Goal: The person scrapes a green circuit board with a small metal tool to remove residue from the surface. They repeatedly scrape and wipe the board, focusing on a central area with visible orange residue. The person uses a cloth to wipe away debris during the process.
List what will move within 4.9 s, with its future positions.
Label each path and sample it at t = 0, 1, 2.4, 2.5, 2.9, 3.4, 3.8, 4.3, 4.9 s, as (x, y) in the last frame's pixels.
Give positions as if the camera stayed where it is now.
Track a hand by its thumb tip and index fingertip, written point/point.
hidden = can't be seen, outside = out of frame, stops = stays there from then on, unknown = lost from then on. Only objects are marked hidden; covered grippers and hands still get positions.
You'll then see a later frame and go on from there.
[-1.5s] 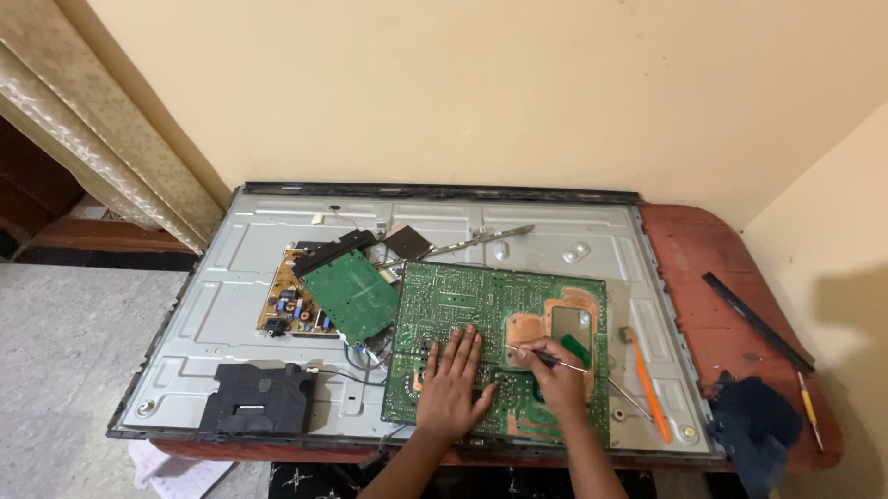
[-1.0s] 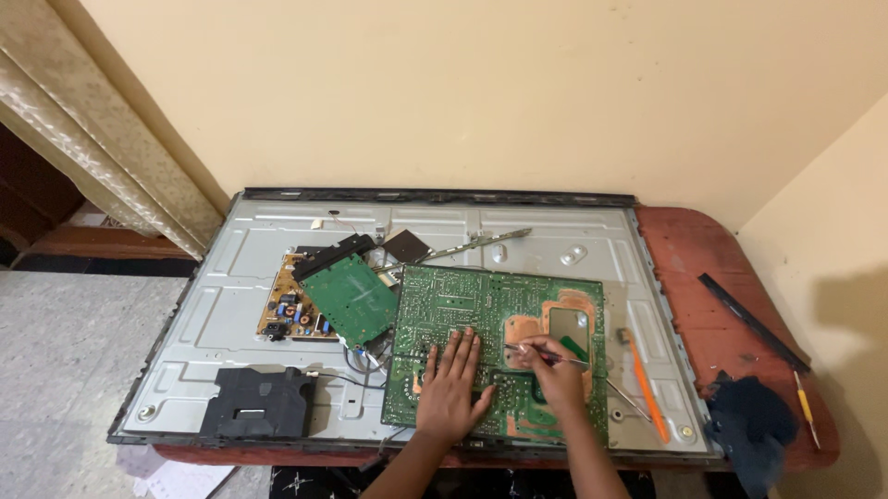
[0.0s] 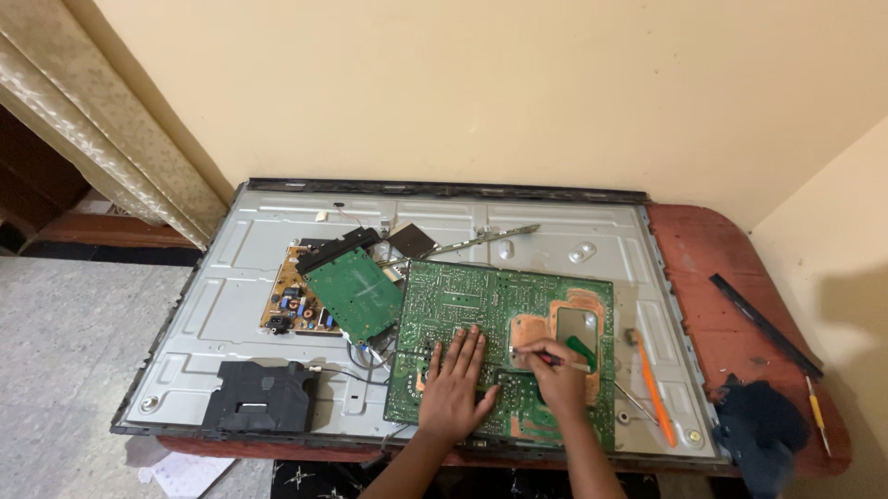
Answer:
small metal scraper with red and black grip: (549, 359) (551, 369) (540, 342) (559, 358) (552, 369) (549, 370) (546, 359) (546, 359) (542, 345)

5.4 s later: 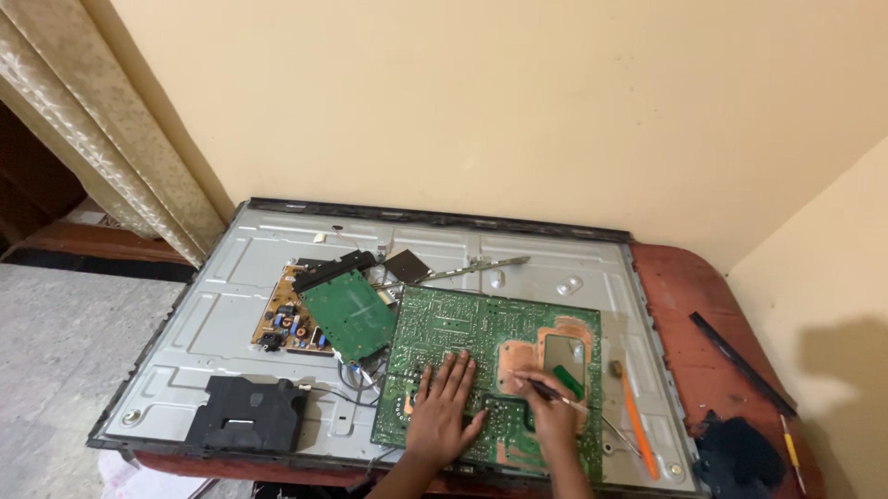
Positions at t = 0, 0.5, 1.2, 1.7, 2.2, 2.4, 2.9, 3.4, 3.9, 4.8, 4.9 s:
small metal scraper with red and black grip: (545, 391) (544, 375) (537, 381) (532, 359) (532, 359) (534, 361) (533, 355) (538, 349) stops
right hand: (520, 382)/(517, 374) (526, 373)/(525, 364) (513, 373)/(512, 363) (513, 350)/(514, 345) (518, 348)/(520, 343) (515, 349)/(517, 344) (519, 346)/(520, 341) (520, 344)/(520, 338) stops

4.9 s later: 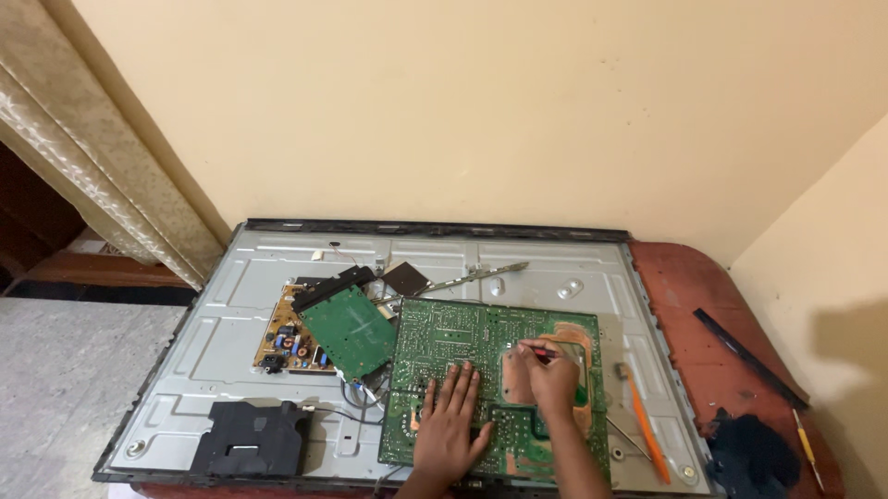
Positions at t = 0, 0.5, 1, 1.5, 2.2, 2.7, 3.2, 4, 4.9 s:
small metal scraper with red and black grip: (544, 353) (557, 360) (546, 344) (555, 355) (541, 364) (553, 354) (553, 376) (578, 344) hidden
left hand: (490, 423)/(472, 371) (492, 424)/(473, 370) (490, 423)/(471, 370) (493, 424)/(477, 370) (491, 420)/(473, 367) (492, 428)/(473, 375) (491, 423)/(473, 370) (491, 404)/(474, 352) unknown
right hand: (524, 348)/(525, 345) (534, 349)/(537, 340) (528, 345)/(528, 337) (532, 345)/(538, 351) (524, 351)/(527, 359) (534, 347)/(538, 351) (557, 367)/(540, 367) (556, 352)/(551, 342) (546, 301)/(546, 295)

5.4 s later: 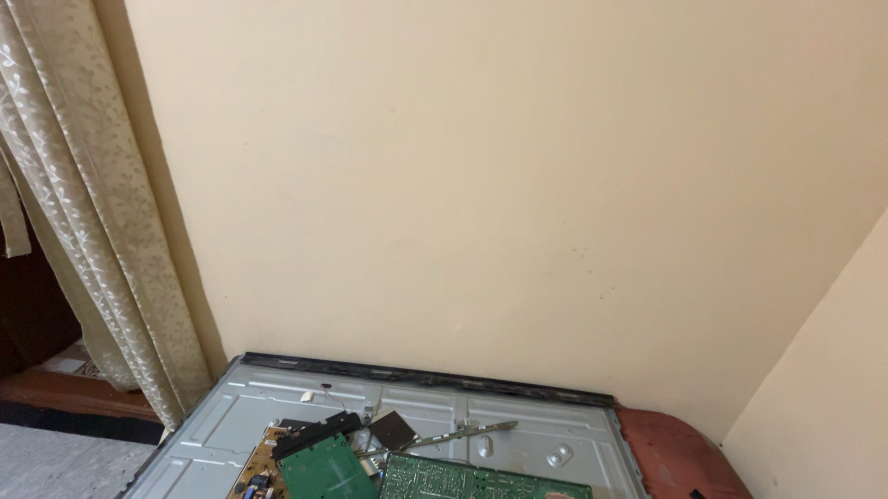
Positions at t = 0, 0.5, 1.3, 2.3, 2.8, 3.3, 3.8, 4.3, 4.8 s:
left hand: outside/(473, 451) outside/(465, 487) outside stops
right hand: (549, 438)/(550, 430) (548, 497)/(552, 489) (529, 498)/(532, 495) (522, 495)/(524, 494) (521, 491)/(522, 489) outside outside outside outside

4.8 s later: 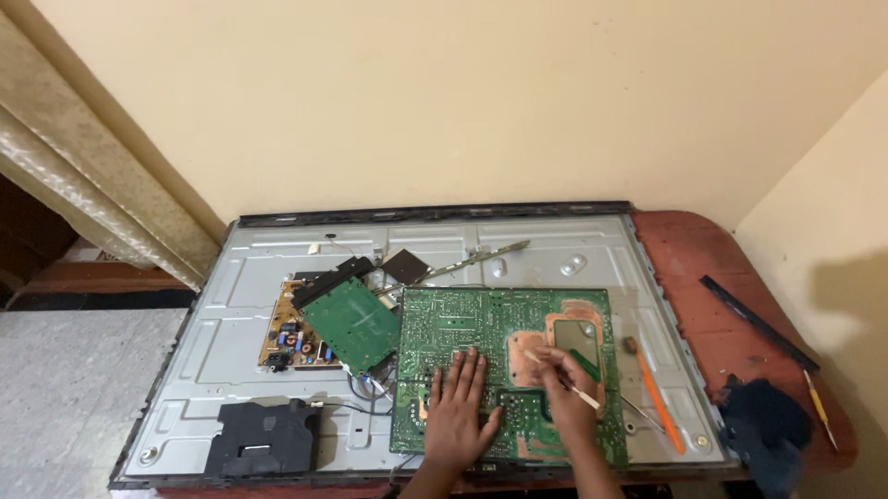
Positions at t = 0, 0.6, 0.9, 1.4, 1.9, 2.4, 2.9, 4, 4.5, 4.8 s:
small metal scraper with red and black grip: (562, 377) (547, 360) (540, 358) (545, 354) (544, 360) (543, 370) (534, 360) (537, 363) (544, 369) (539, 352)
right hand: (541, 364)/(538, 354) (526, 356)/(525, 352) (521, 355)/(526, 350) (524, 355)/(528, 353) (522, 358)/(528, 357) (523, 368)/(527, 368) (518, 354)/(520, 354) (521, 357)/(524, 355) (522, 362)/(525, 361) (519, 350)/(521, 350)

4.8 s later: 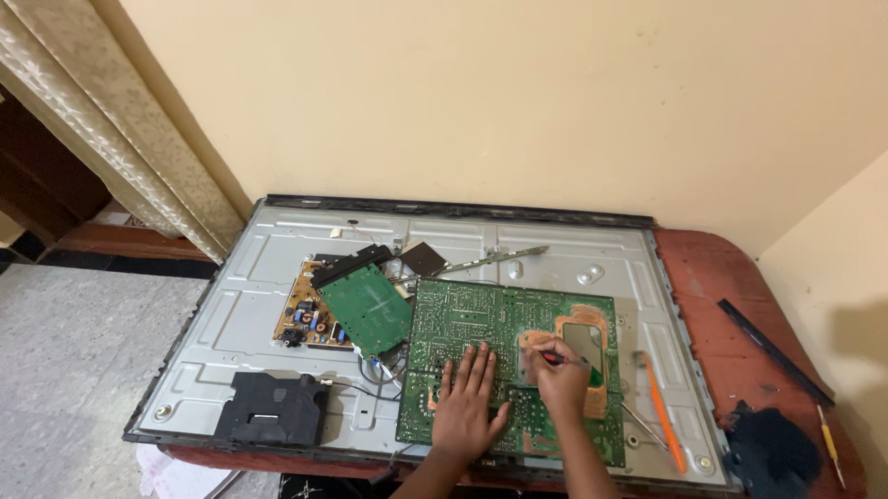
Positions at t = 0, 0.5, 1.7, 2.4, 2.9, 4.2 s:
small metal scraper with red and black grip: (552, 356) (551, 348) (636, 388) (493, 363) hidden hidden
orange toothbrush: (662, 412) (662, 412) (662, 412) (665, 406) (679, 378) (592, 370)
left hand: (508, 403)/(489, 353) (508, 405)/(489, 354) (512, 405)/(490, 354) (490, 354)/(505, 365) (499, 385)/(504, 359) (518, 411)/(500, 364)
right hand: (533, 352)/(535, 352) (535, 345)/(538, 343) (621, 376)/(620, 362) (656, 410)/(666, 394) (681, 416)/(685, 397) (585, 413)/(577, 373)

